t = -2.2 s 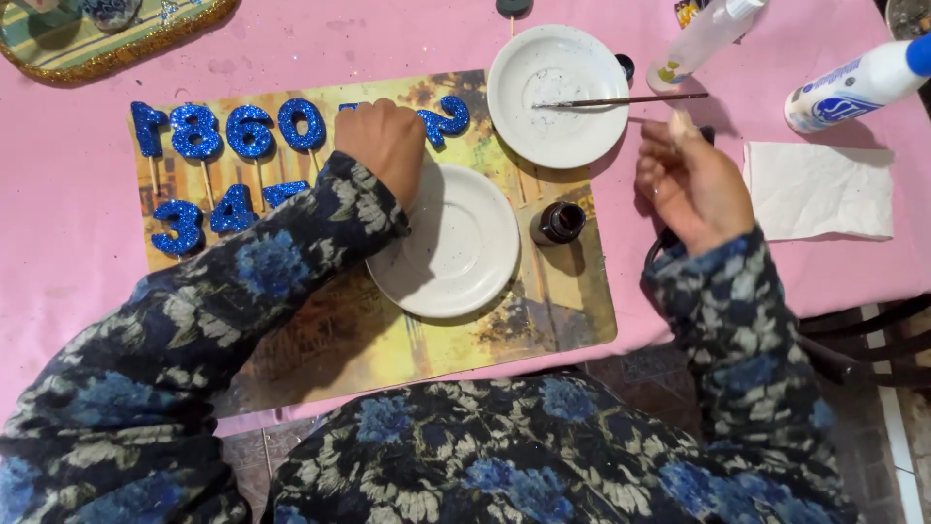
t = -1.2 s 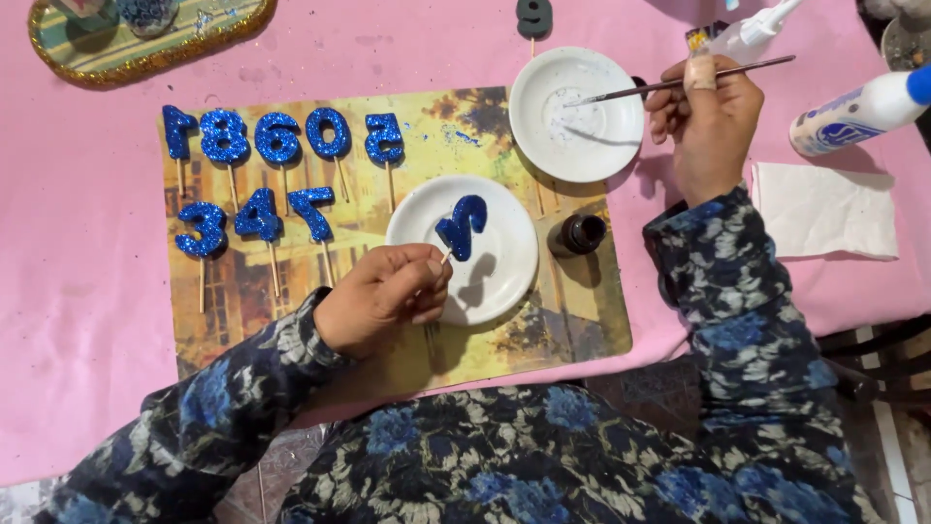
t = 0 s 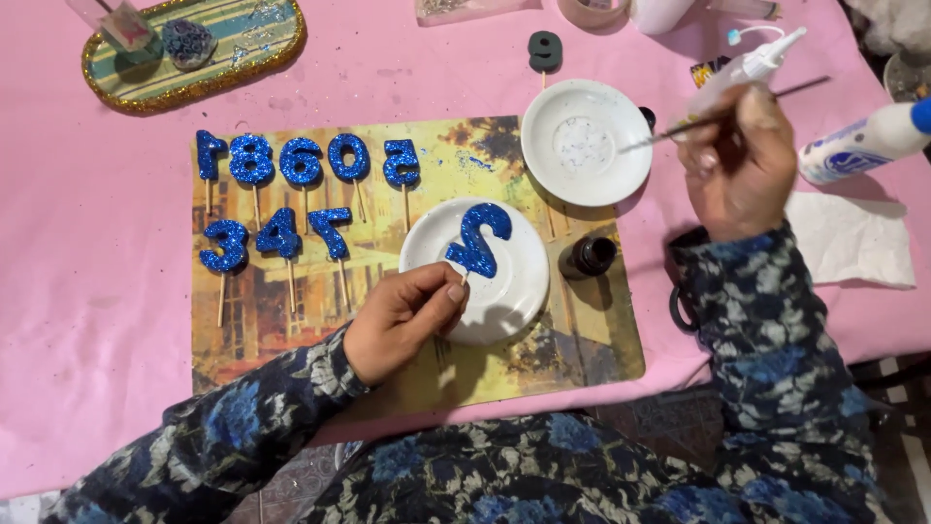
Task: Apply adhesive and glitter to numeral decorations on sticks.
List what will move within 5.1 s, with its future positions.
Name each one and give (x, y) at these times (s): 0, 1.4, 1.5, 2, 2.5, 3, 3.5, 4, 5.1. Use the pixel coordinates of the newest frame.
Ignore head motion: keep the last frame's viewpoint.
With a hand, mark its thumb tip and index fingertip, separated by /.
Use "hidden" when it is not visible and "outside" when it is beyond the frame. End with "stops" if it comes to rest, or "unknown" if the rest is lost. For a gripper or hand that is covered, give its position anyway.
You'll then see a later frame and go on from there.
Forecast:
blue glitter numeral 2 on a stick: (479, 240) (472, 233) (471, 239) (461, 237) (460, 244) (457, 248) (456, 252) (458, 254) (446, 245)
thin brown paintbrush: (724, 115) (613, 355) (612, 351) (578, 334) (567, 349) (556, 343) (553, 346) (561, 339) (560, 351)
left hand: (460, 290)/(458, 317) (461, 269)/(466, 293) (462, 274)/(469, 298) (450, 272)/(458, 302) (451, 299)/(441, 324) (448, 303)/(443, 328) (448, 302)/(443, 329) (448, 305)/(438, 334) (437, 292)/(436, 323)
right hand: (745, 96)/(723, 106) (569, 344)/(566, 322) (569, 342)/(567, 324) (549, 344)/(534, 319) (533, 358)/(537, 341) (526, 354)/(518, 327) (521, 364)/(514, 328) (532, 354)/(527, 326) (527, 359)/(517, 333)

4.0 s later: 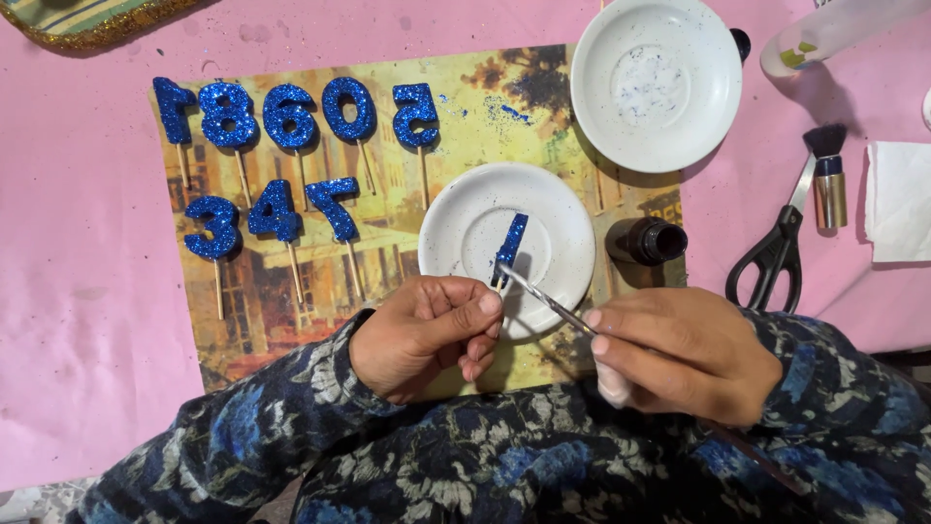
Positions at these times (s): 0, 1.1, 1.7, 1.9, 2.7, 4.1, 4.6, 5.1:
left hand: (500, 308)/(488, 339) (488, 297)/(487, 332) (487, 300)/(486, 337) (480, 301)/(478, 336) stops

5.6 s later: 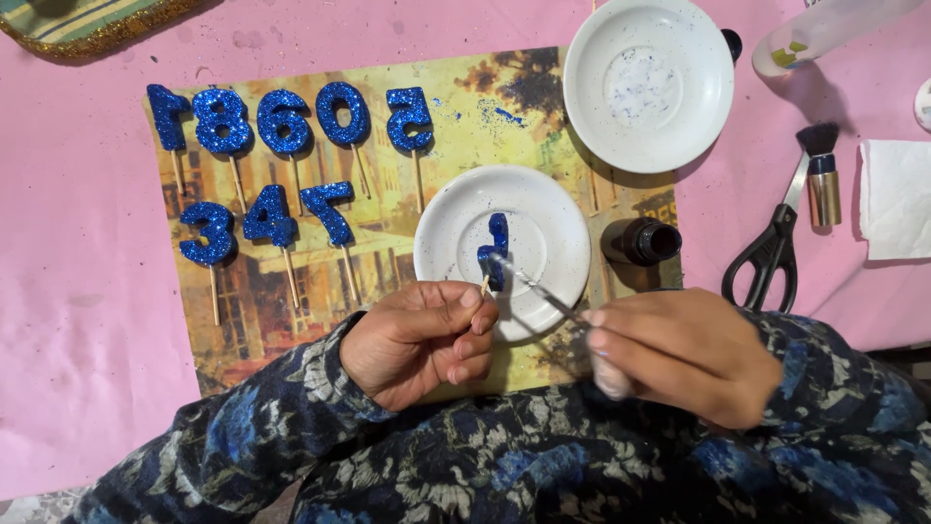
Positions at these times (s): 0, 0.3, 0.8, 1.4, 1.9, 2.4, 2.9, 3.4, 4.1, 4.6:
blue glitter numeral 2 on a stick: (496, 250) (493, 252) (498, 245) (499, 263) (498, 264) (500, 264) (497, 263) (499, 257) (517, 257) (510, 247)
thin brown paintbrush: (623, 351) (765, 167) (811, 95) (678, 322) (649, 360) (640, 361) (648, 373) (692, 236) (734, 105) (721, 107)
left hand: (478, 300)/(471, 333) (476, 298)/(473, 320) (471, 294)/(465, 316) (482, 309)/(478, 338) (484, 311)/(477, 343) (484, 313)/(481, 348) (484, 310)/(477, 345) (484, 301)/(477, 331) (475, 300)/(453, 337) (489, 292)/(485, 318)
right hand: (592, 377)/(594, 341) (801, 191)/(775, 166) (762, 64)/(761, 74) (695, 392)/(667, 326) (601, 366)/(589, 330) (601, 377)/(582, 331) (604, 380)/(587, 339) (881, 260)/(829, 189) (831, 101)/(816, 99) (625, 280)/(679, 182)

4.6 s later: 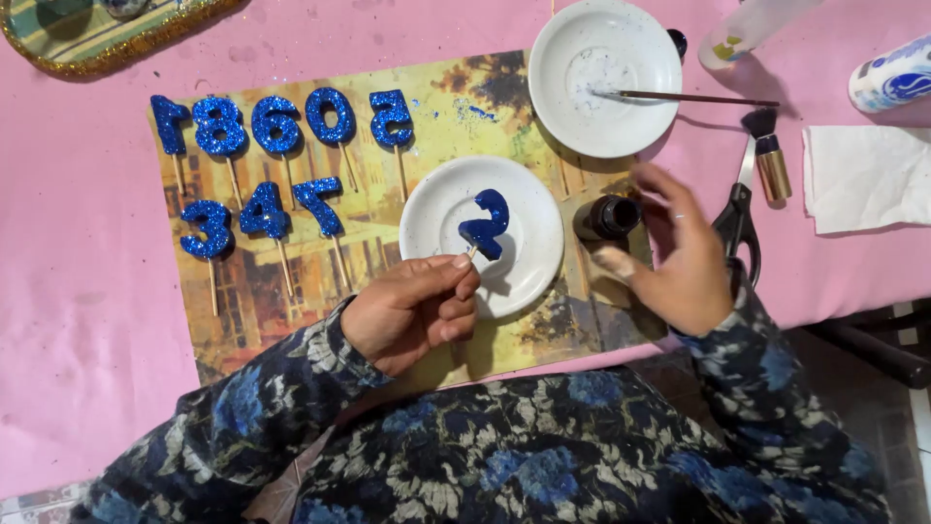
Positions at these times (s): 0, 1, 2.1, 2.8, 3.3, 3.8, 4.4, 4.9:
blue glitter numeral 2 on a stick: (484, 224) (480, 242) stops
dark brown glitter bottle: (605, 218) (547, 239) (522, 249) (533, 254) (533, 246) (541, 245) (528, 249) (526, 238)
right hand: (596, 258)/(641, 163) (552, 269)/(546, 201) (531, 261)/(526, 221) (545, 266)/(527, 223) (548, 272)/(534, 212) (549, 285)/(536, 237) (539, 275)/(530, 212) (553, 273)/(523, 206)

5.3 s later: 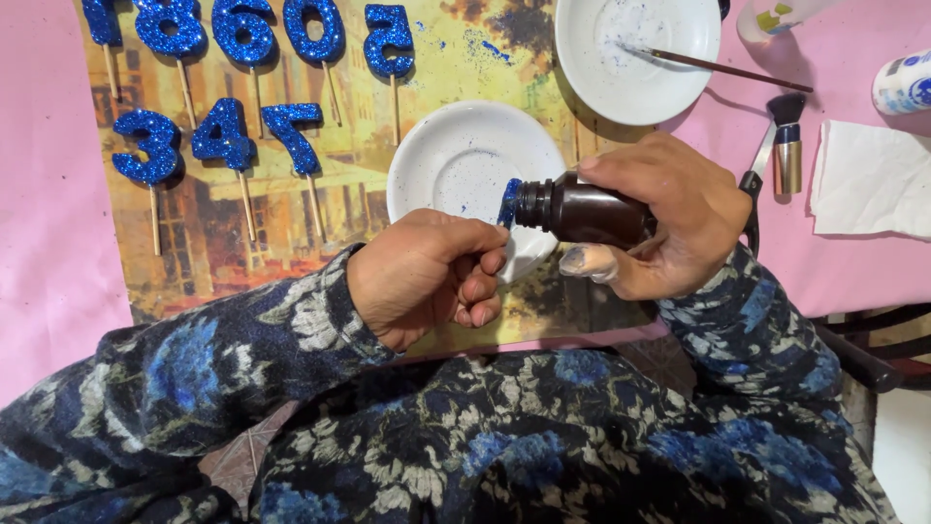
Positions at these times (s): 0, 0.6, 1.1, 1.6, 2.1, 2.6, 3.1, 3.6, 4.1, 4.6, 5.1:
blue glitter numeral 2 on a stick: (509, 202) (507, 202) (502, 199) (503, 199) (497, 197) (500, 196) (500, 192) (500, 205) (511, 206) (518, 200) (507, 223)
dark brown glitter bottle: (585, 208) (584, 205) (600, 226) (596, 220) (589, 220) (607, 221) (666, 213) (669, 251) (661, 253) (695, 194) (641, 258)
left hand: (506, 236)/(486, 268) (506, 238)/(488, 271) (506, 225)/(485, 259) (504, 224)/(482, 255) (502, 231)/(479, 252) (500, 226)/(476, 251) (500, 226)/(481, 271) (467, 259)/(441, 284) (477, 260)/(452, 285) (479, 257)/(466, 273) (467, 270)/(455, 298)
right hand: (581, 250)/(599, 160) (582, 239)/(592, 159) (612, 275)/(602, 186) (603, 270)/(620, 167) (602, 266)/(606, 173) (613, 264)/(626, 174) (668, 221)/(686, 153) (688, 290)/(692, 226) (670, 294)/(653, 205) (657, 218)/(700, 164) (617, 273)/(688, 212)

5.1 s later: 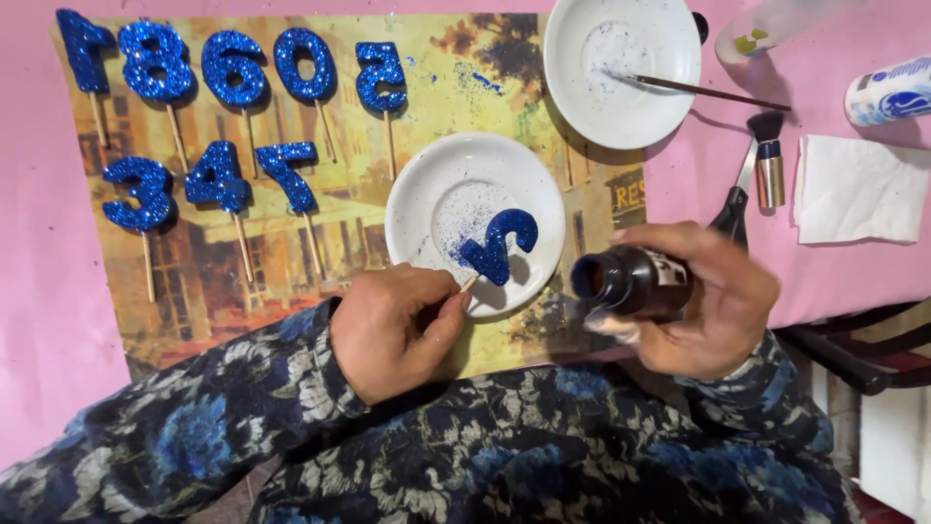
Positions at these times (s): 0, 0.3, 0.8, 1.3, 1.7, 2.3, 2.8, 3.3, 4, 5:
blue glitter numeral 2 on a stick: (498, 246) (497, 247) (497, 249) (495, 248) (495, 250) (494, 252) (493, 255) (495, 251) (494, 250) (485, 205)
dark brown glitter bottle: (634, 282) (590, 279) (583, 273) (579, 272) (577, 269) (571, 269) (581, 253) (572, 272) (604, 244) (641, 237)
left hand: (459, 295)/(448, 323) (458, 298)/(437, 327) (459, 301)/(438, 328) (460, 299)/(439, 329) (459, 300)/(436, 329) (458, 301)/(437, 331) (459, 302)/(435, 332) (459, 301)/(433, 331) (458, 297)/(439, 332) (450, 260)/(429, 275)
right hand: (611, 296)/(680, 238) (588, 299)/(588, 231) (584, 271)/(582, 231) (580, 262)/(582, 228) (569, 277)/(592, 216) (571, 269)/(573, 221) (565, 280)/(586, 206) (558, 305)/(569, 233) (571, 282)/(603, 206) (656, 271)/(657, 207)

